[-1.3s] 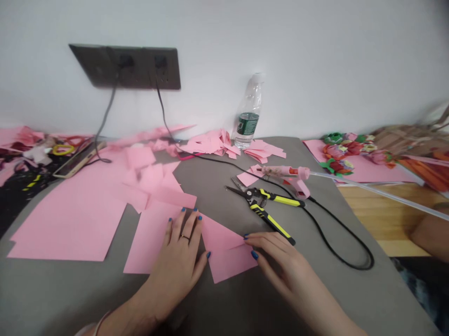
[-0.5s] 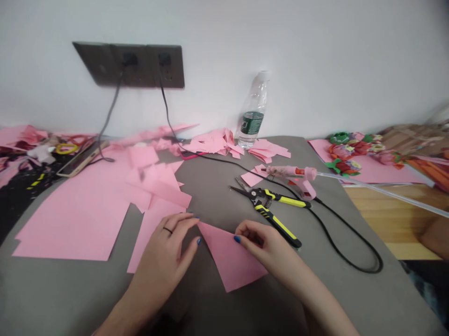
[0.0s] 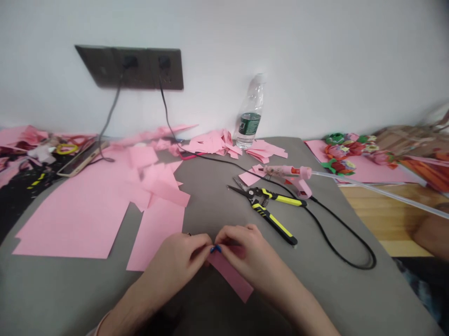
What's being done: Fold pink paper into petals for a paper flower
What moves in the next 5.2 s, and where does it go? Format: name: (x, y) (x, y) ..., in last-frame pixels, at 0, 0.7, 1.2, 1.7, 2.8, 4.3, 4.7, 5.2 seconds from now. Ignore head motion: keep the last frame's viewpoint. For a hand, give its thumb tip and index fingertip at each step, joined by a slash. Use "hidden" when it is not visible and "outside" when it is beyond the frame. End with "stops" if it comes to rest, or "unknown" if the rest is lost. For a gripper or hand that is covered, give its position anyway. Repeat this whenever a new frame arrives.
pointed folded pink paper: (230, 271) (221, 258) (220, 263) (228, 272) (230, 273) (212, 245) (212, 274) (222, 277)
left hand: (208, 246)/(205, 261) (188, 243)/(187, 261) (196, 257)/(202, 263) (204, 259)/(213, 268) (206, 256)/(206, 257) (202, 240)/(185, 255) (190, 251)/(204, 257) (222, 255)/(219, 259)
right hand: (227, 245)/(219, 250) (254, 235)/(252, 239) (233, 246)/(226, 255) (238, 248)/(232, 256) (236, 247)/(233, 257) (228, 239)/(227, 243) (242, 243)/(235, 249) (238, 231)/(228, 223)

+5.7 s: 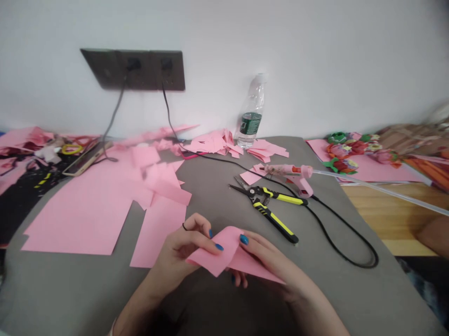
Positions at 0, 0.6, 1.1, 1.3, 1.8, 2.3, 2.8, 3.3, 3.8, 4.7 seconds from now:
pointed folded pink paper: (229, 255) (222, 248) (231, 267) (230, 275) (225, 284) (217, 272) (209, 276) (208, 274) (240, 241) (218, 255)
left hand: (215, 257)/(219, 256) (203, 238)/(206, 245) (204, 250)/(216, 244) (203, 258)/(215, 259) (215, 255)/(214, 271) (213, 252)/(215, 264) (207, 253)/(210, 267) (204, 250)/(205, 265) (194, 257)/(195, 274) (206, 245)/(208, 260)
right hand: (236, 232)/(218, 244) (228, 235)/(226, 238) (233, 240)/(229, 246) (238, 248)/(234, 258) (241, 260)/(232, 281) (228, 249)/(230, 261) (230, 251)/(225, 255) (224, 239)/(224, 251) (259, 219)/(264, 237) (228, 237)/(220, 240)

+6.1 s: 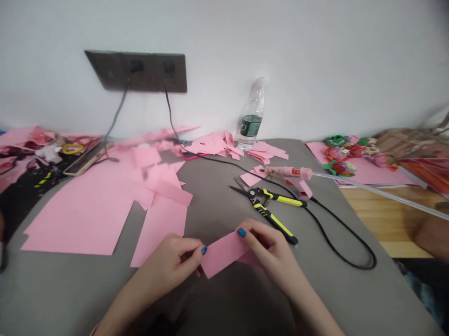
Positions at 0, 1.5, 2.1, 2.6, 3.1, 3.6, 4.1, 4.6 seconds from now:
pointed folded pink paper: (226, 253) (227, 250) (229, 257) (148, 169) (148, 164) stops
rectangular pink paper sheet: (161, 227) (161, 227) (161, 227) (161, 227) (182, 252) (221, 252) (222, 253) (221, 256)
left hand: (205, 247)/(195, 272) (208, 241)/(209, 239) (199, 244)/(210, 241) (145, 208)/(151, 192) (192, 295)/(202, 257) (219, 299)/(236, 261) (206, 286)/(235, 262) (202, 277)/(210, 235)
right hand: (235, 230)/(237, 247) (231, 231)/(221, 230) (240, 232)/(234, 238) (250, 234)/(242, 232) (243, 235)/(234, 233) (252, 228)/(243, 216) (242, 236)/(236, 219) (241, 236)/(237, 220)

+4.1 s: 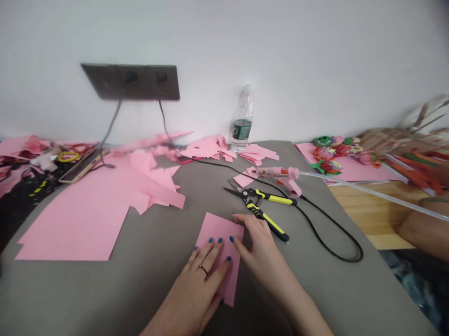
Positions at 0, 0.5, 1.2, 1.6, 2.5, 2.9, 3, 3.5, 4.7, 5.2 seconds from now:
left hand: (203, 288)/(231, 263) (199, 280)/(205, 236) (201, 278)/(210, 247) (213, 269)/(218, 244) (192, 258)/(202, 235) (194, 256)/(203, 232) (196, 256)/(202, 232) (197, 254)/(202, 229) (203, 256)/(204, 228) (200, 252)/(204, 228)
right hand: (237, 236)/(230, 220) (235, 236)/(231, 221) (227, 243)/(225, 223) (232, 237)/(215, 223) (229, 267)/(209, 238) stops

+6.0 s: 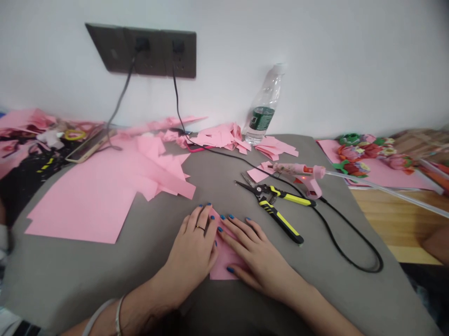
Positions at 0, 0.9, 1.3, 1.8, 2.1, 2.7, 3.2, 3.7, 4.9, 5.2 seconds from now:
rectangular pink paper sheet: (225, 254) (225, 251) (232, 244) (231, 249) (227, 250) (222, 252) stops
left hand: (207, 238)/(215, 217) (206, 238)/(215, 219) (205, 239)/(213, 220) (208, 239)/(216, 225) (204, 237)/(215, 223) (193, 243)/(208, 233) (191, 252)/(210, 252) (190, 252)/(206, 254) (196, 253)/(211, 258) (200, 251)/(212, 256)
right hand: (233, 261)/(216, 233) (232, 258)/(217, 232) (242, 219)/(234, 209) (240, 221)/(232, 223) (232, 240)/(215, 229) (225, 255)/(209, 232) stops

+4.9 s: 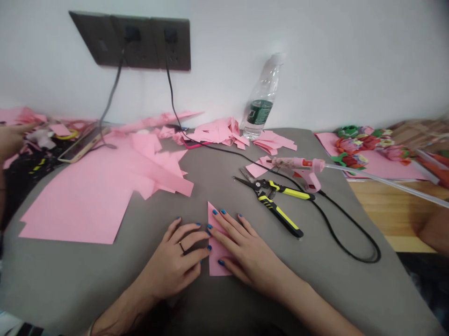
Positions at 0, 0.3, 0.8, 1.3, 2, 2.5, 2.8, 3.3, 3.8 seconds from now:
left hand: (196, 251)/(210, 255) (200, 248)/(211, 253) (205, 231)/(213, 225) (206, 232)/(216, 215) (202, 228)/(209, 210) (204, 230)/(213, 207) (204, 230)/(211, 208) (205, 229)/(216, 216) (205, 230)/(214, 219)

